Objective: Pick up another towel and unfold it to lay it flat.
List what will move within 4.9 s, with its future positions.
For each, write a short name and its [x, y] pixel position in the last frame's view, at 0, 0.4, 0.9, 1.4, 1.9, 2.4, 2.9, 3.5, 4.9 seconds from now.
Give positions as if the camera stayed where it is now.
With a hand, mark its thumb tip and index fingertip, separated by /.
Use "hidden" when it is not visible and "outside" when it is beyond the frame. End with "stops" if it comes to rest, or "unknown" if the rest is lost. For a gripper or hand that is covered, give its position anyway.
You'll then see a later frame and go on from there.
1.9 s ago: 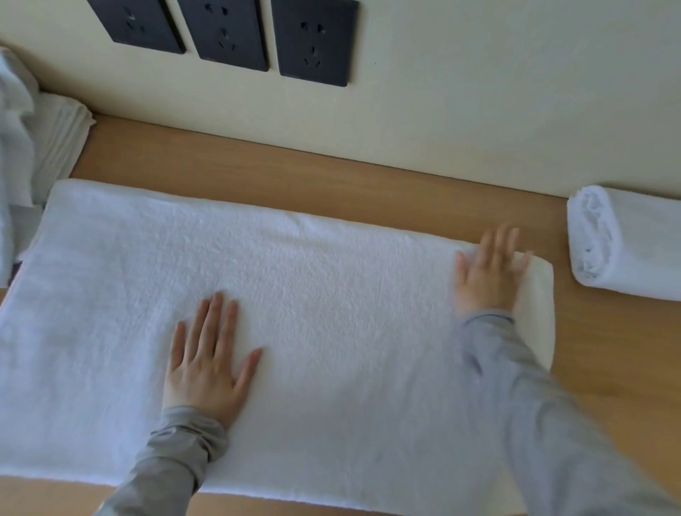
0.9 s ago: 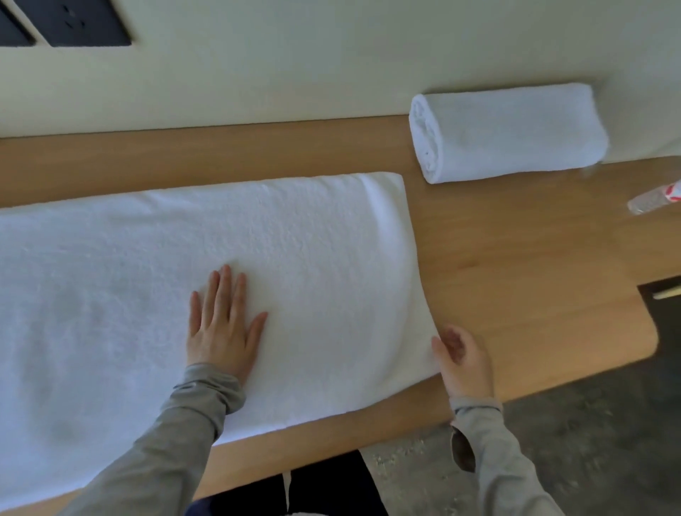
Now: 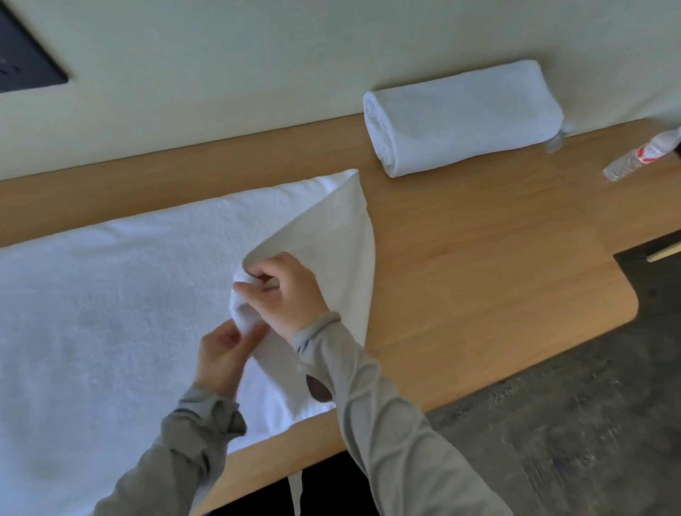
white towel with embossed logo: [138, 351] [134, 343] [120, 350] [140, 344] [136, 344] [138, 345] [153, 340] stops
left hand: [271, 324]/[272, 325] [198, 302]/[205, 299] [196, 304]/[204, 302] [192, 303]/[198, 302] [196, 302]/[201, 298] [302, 343]/[315, 340] [266, 277]/[243, 256] [234, 281]/[215, 252] [230, 281]/[213, 250]
right hand: [241, 283]/[250, 274] [394, 295]/[394, 287] [323, 268]/[331, 245] [399, 305]/[409, 288] [406, 337]/[418, 343] [390, 282]/[384, 270] [402, 331]/[398, 337] [321, 292]/[332, 272] [287, 318]/[293, 281]

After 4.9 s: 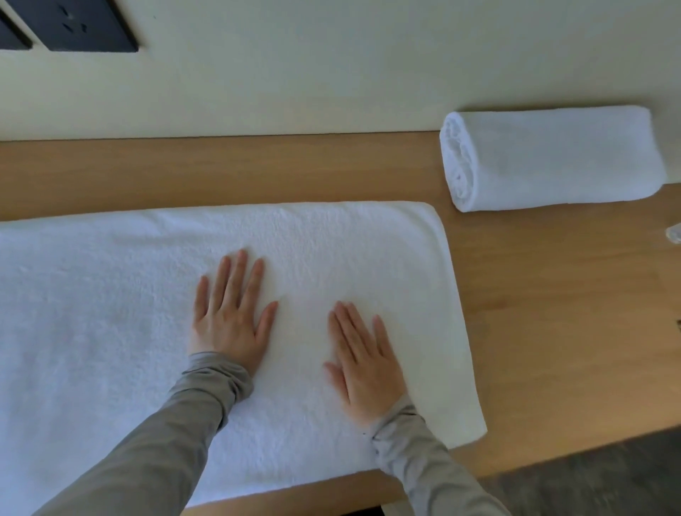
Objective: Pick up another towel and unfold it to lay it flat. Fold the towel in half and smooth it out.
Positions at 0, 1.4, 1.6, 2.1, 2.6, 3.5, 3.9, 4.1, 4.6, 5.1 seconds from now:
white towel with embossed logo: [181, 346] [181, 346] [181, 346] [181, 346] [206, 346] [312, 357] [312, 377] [263, 358] [71, 387] [64, 377]
left hand: [271, 301]/[257, 261] [272, 299]/[257, 259] [273, 302]/[257, 261] [351, 397]/[305, 371] [421, 420]/[408, 447] [584, 426]/[538, 409] outside unknown
right hand: [325, 354]/[335, 311] [399, 372]/[410, 334] [404, 379]/[415, 338] [434, 258]/[428, 226] [402, 217]/[397, 194] [461, 140]/[461, 127] [466, 57]/[425, 73] [353, 88]/[300, 49] outside outside

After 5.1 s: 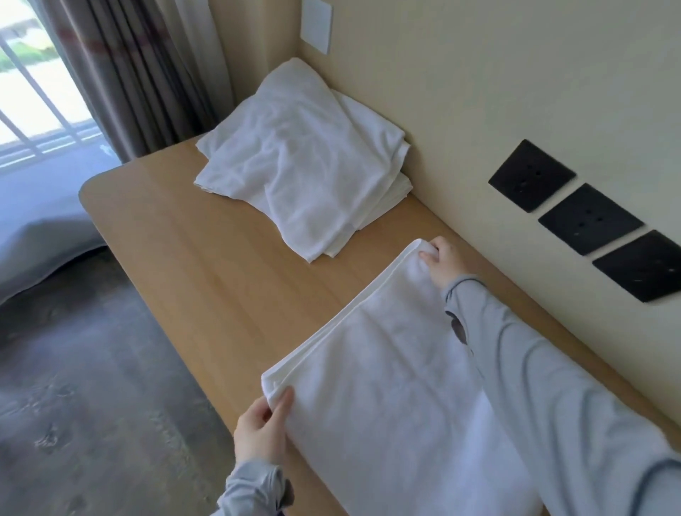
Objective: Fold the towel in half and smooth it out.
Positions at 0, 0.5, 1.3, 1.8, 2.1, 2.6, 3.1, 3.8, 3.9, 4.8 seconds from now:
white towel with embossed logo: [399, 394] [409, 395] [401, 395] [415, 396] [415, 396] [415, 396] [415, 396] [419, 420] [410, 409] [490, 387]
left hand: [291, 392]/[295, 407] [321, 374]/[295, 366] [287, 358]/[271, 376] [348, 374]/[323, 345] [349, 372]/[323, 342] [357, 376]/[324, 332] outside/[444, 467] [352, 456]/[303, 478] [355, 447]/[325, 480] [440, 292]/[414, 291]
right hand: [423, 252]/[426, 254] [416, 277]/[390, 255] [409, 256]/[397, 254] [390, 311]/[385, 281] [392, 305]/[402, 270] [511, 344]/[519, 321] [511, 429]/[500, 384] [486, 329]/[498, 310] [477, 320]/[493, 308] [604, 433]/[601, 473]

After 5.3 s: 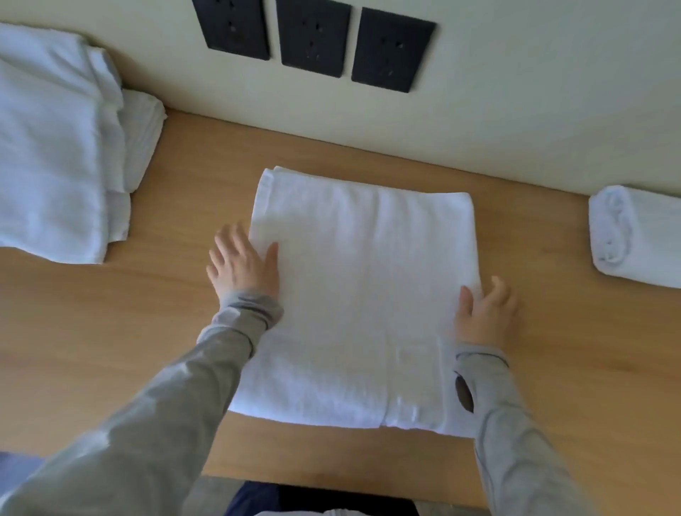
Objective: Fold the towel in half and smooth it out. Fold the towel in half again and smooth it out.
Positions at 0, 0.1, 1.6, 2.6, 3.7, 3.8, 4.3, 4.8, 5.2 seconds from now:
white towel with embossed logo: [362, 298] [361, 295] [361, 295] [361, 295] [372, 285] [362, 282] [349, 281] [350, 275] [359, 275]
left hand: [275, 243]/[237, 227] [333, 263]/[309, 228] [353, 269]/[328, 228] [278, 425]/[274, 343] [233, 232]/[233, 248] [224, 228]/[219, 249] [223, 213]/[236, 241] [352, 221]/[335, 188] [362, 247]/[360, 207]
right hand: [462, 289]/[488, 285] [411, 273]/[426, 246] [389, 280]/[404, 246] [424, 456]/[426, 371] [509, 255]/[523, 255] [491, 231]/[502, 234] [456, 219]/[459, 234] [463, 210]/[482, 216] [410, 248]/[420, 212]

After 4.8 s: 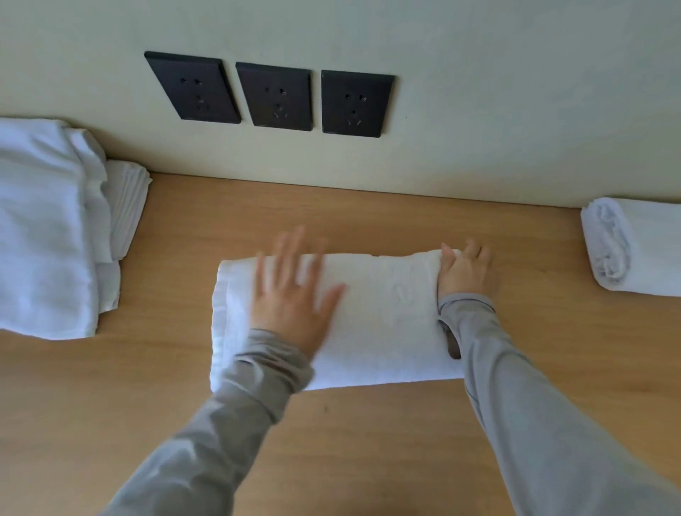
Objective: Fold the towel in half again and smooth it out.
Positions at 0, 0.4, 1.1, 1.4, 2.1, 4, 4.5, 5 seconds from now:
white towel with embossed logo: [346, 319] [352, 324] [352, 324] [352, 324] [352, 324] outside outside outside
left hand: [333, 279]/[315, 244] [348, 301]/[342, 258] [339, 291]/[329, 251] [319, 366]/[296, 307] [303, 367]/[284, 303] outside/[660, 224] outside outside/[636, 237]
right hand: [449, 245]/[470, 247] [398, 294]/[405, 254] [378, 296]/[386, 253] [339, 351]/[357, 300] [423, 337]/[446, 293] outside outside outside

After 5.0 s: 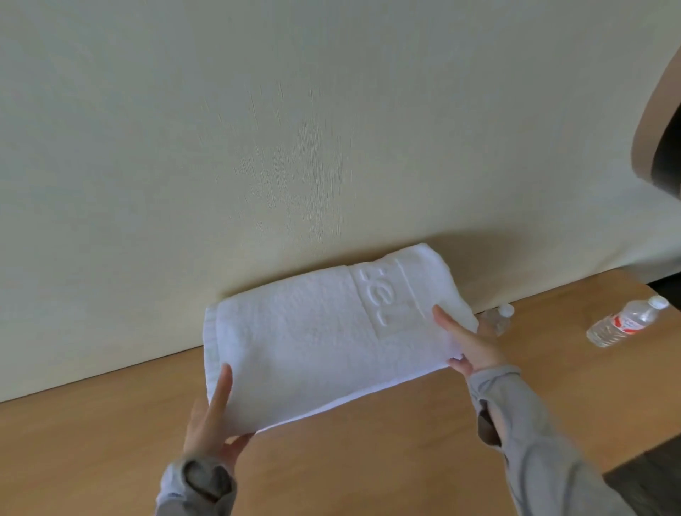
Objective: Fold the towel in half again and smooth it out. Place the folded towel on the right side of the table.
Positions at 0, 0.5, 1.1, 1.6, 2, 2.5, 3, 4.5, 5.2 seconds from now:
white towel with embossed logo: [332, 335] [343, 334] [341, 358] [341, 358] [341, 358] hidden hidden hidden hidden
left hand: [233, 366]/[230, 376] [244, 360]/[211, 376] [282, 341]/[258, 299] [201, 342]/[186, 305] outside unknown
right hand: [432, 307]/[449, 308] [442, 305]/[470, 308] [419, 297]/[421, 265] [321, 301]/[328, 259] outside unknown

